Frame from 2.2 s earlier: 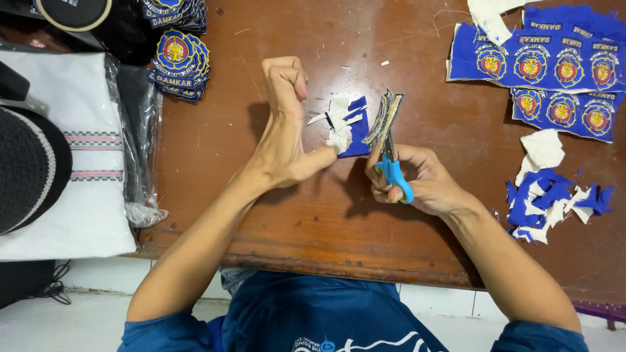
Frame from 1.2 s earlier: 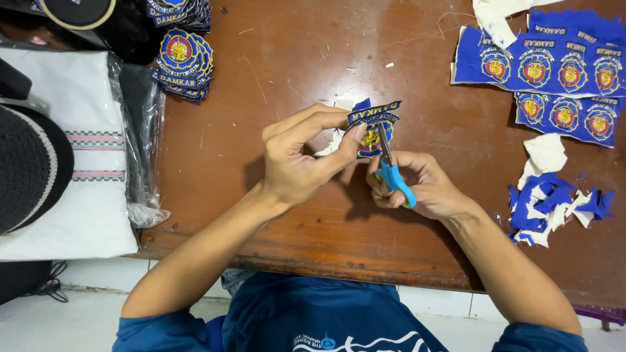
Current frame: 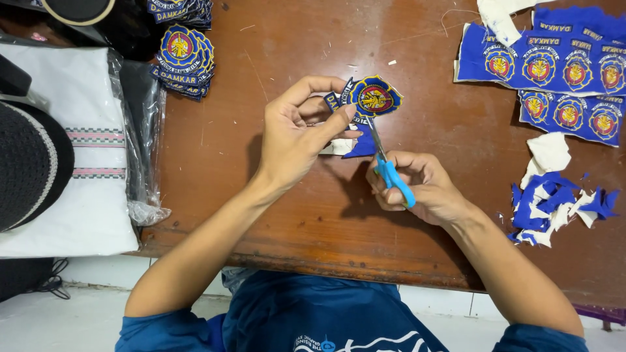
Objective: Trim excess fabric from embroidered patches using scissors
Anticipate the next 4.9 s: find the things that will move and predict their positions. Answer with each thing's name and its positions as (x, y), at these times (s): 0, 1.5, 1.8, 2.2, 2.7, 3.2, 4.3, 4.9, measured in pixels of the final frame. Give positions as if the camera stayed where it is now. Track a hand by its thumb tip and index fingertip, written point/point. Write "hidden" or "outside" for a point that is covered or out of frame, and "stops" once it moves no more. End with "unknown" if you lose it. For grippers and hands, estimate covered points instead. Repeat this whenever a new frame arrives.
blue-handled scissors: (384, 163) (391, 160) (389, 159) (414, 146) (435, 123) (427, 124) (426, 124) (389, 157)
blue embroidered DAMKAR patch: (365, 100) (380, 106) (381, 102) (380, 106) (408, 138) (404, 137) (399, 136) (374, 106)
left hand: (353, 109)/(348, 87) (361, 121)/(366, 104) (357, 123)/(362, 104) (366, 123)/(366, 104) (392, 148)/(391, 141) (392, 148)/(396, 149) (385, 142)/(386, 143) (355, 108)/(359, 113)
right hand: (381, 198)/(382, 184) (409, 186)/(392, 193) (399, 186)/(384, 188) (396, 175)/(407, 162) (410, 139)/(446, 144) (404, 143)/(438, 143) (401, 144)/(429, 143) (396, 181)/(393, 200)

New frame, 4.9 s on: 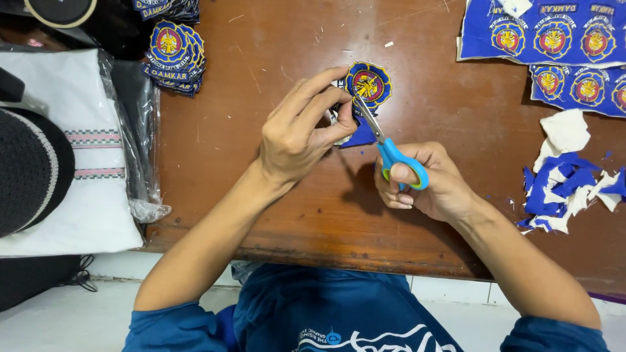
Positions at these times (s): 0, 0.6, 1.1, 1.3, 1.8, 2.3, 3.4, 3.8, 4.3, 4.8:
blue-handled scissors: (385, 145) (384, 143) (382, 141) (382, 141) (390, 141) (432, 115) (424, 120) (398, 151) (389, 147) (386, 150)
blue embroidered DAMKAR patch: (364, 92) (365, 94) (364, 89) (364, 87) (367, 88) (387, 112) (395, 127) (371, 96) (370, 96) (367, 92)
left hand: (344, 95)/(347, 100) (344, 94)/(349, 100) (342, 96)/(347, 100) (345, 96)/(345, 95) (349, 98)/(348, 93) (372, 122)/(372, 112) (377, 136)/(377, 130) (357, 105)/(350, 102) (354, 105)/(348, 102) (354, 100)/(346, 97)
right hand: (392, 170)/(391, 190) (392, 163)/(388, 189) (388, 162)/(390, 187) (389, 163)/(391, 189) (397, 169)/(398, 189) (401, 143)/(426, 153) (396, 141)/(433, 158) (394, 185)/(410, 191) (400, 171)/(401, 193) (394, 179)/(403, 196)

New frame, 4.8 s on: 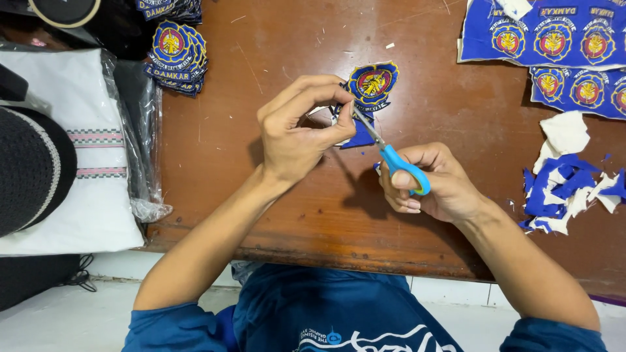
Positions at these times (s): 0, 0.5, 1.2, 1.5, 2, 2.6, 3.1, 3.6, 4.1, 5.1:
blue-handled scissors: (386, 150) (435, 112) (431, 114) (441, 110) (411, 130) (396, 148) (395, 146) (398, 149) (399, 149) (390, 151)
blue embroidered DAMKAR patch: (369, 92) (395, 120) (394, 129) (400, 126) (374, 95) (371, 90) (370, 87) (367, 84) (371, 89) (366, 88)
left hand: (355, 100)/(347, 97) (378, 131)/(373, 122) (391, 140)/(383, 136) (355, 128)/(373, 115) (367, 108)/(368, 98) (367, 104)/(367, 98) (367, 101)/(366, 98) (364, 100)/(363, 98) (370, 102)/(369, 101) (356, 102)/(354, 105)
right hand: (395, 179)/(403, 196) (406, 136)/(430, 154) (399, 135)/(432, 155) (410, 127)/(439, 151) (386, 165)/(402, 168) (414, 174)/(404, 194) (412, 171)/(402, 193) (413, 178)/(401, 193) (422, 173)/(404, 199) (379, 174)/(412, 177)

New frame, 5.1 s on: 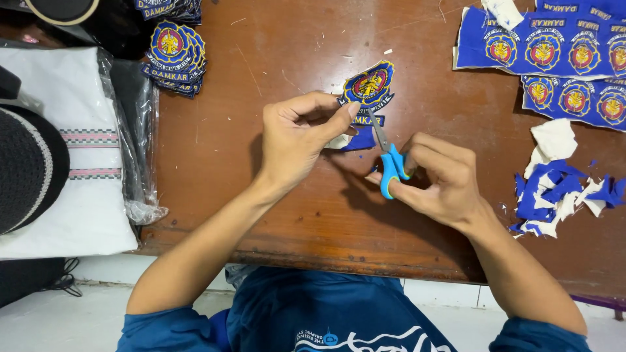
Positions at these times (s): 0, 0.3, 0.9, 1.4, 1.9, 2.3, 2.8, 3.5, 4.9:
blue-handled scissors: (388, 154) (386, 145) (386, 144) (387, 145) (401, 138) (403, 141) (400, 161) (403, 159) (401, 155)
left hand: (357, 106)/(354, 109) (358, 110)/(353, 109) (354, 110)/(354, 112) (355, 111)/(354, 113) (353, 106)/(352, 110) (367, 112)/(363, 108) (368, 113)/(365, 112) (367, 111)/(366, 104) (370, 110)/(368, 105)
right hand: (378, 177)/(410, 181) (386, 156)/(412, 167) (386, 156)/(415, 167) (392, 152)/(419, 172) (399, 151)/(424, 166) (377, 172)/(398, 161) (382, 204)/(399, 190) (422, 190)/(413, 205) (413, 184)/(411, 197)

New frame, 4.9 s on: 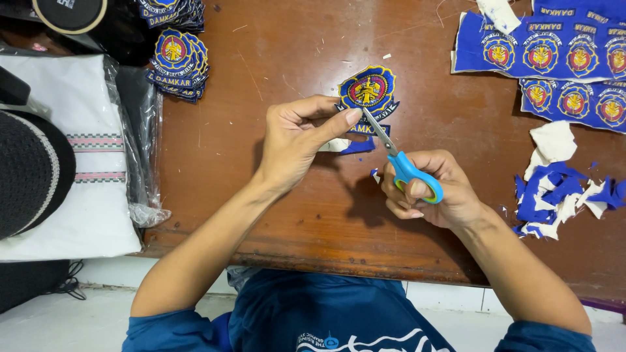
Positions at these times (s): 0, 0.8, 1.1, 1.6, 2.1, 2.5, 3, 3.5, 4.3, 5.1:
blue-handled scissors: (397, 157) (386, 148) (389, 148) (385, 163) (392, 161) (393, 161) (395, 161) (393, 161) (393, 157) (392, 156)
blue embroidered DAMKAR patch: (367, 100) (362, 99) (366, 100) (359, 125) (359, 120) (358, 116) (355, 114) (355, 116) (353, 114) (358, 116)
left hand: (365, 114)/(364, 109) (356, 115)/(353, 114) (357, 114)/(352, 117) (373, 151)/(349, 147) (372, 148)/(364, 131) (362, 136)/(355, 118) (356, 134)/(348, 113) (356, 136)/(345, 113) (357, 132)/(345, 110) (359, 132)/(353, 115)
right hand: (409, 186)/(408, 199) (388, 161)/(417, 170) (389, 163)/(419, 170) (385, 179)/(412, 179) (391, 175)/(417, 180) (388, 175)/(419, 178) (391, 173)/(423, 179) (390, 172)/(422, 177) stops

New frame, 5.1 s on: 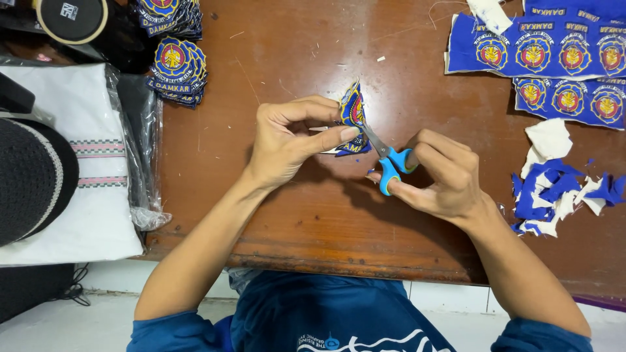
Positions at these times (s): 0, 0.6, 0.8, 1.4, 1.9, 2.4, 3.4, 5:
blue-handled scissors: (387, 155) (388, 153) (388, 154) (412, 143) (390, 151) (387, 151) (416, 130) (418, 119)
blue embroidered DAMKAR patch: (352, 116) (353, 115) (353, 115) (349, 112) (355, 108) (354, 113) (353, 104) (380, 133)
left hand: (353, 132)/(347, 115) (356, 133)/(350, 118) (356, 133)/(350, 117) (358, 131)/(355, 114) (351, 124)/(348, 107) (350, 128)/(344, 116) (348, 118)/(344, 106) unknown
right hand: (384, 169)/(414, 173) (386, 166)/(416, 171) (385, 165)/(416, 172) (398, 155)/(426, 167) (384, 162)/(415, 169) (386, 159)/(417, 172) (397, 145)/(421, 155) (395, 150)/(430, 148)

